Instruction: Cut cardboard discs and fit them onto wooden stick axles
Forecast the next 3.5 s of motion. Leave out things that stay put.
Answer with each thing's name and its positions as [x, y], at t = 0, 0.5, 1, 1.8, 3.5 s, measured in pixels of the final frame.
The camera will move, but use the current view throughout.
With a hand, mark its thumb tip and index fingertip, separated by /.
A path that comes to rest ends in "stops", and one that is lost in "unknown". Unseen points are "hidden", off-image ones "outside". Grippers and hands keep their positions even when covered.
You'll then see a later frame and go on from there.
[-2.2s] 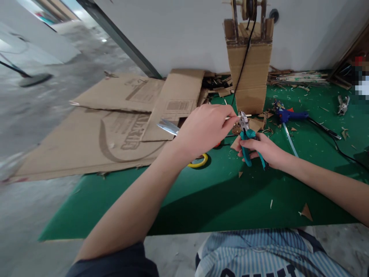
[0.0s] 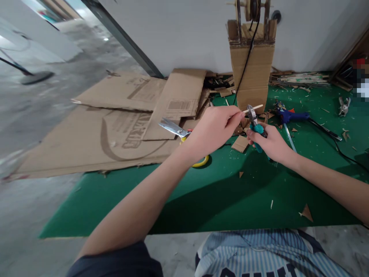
left hand: [240, 114]/[240, 128] [239, 114]/[237, 127] [239, 113]/[233, 130] [240, 114]/[232, 127] [243, 114]/[240, 117]

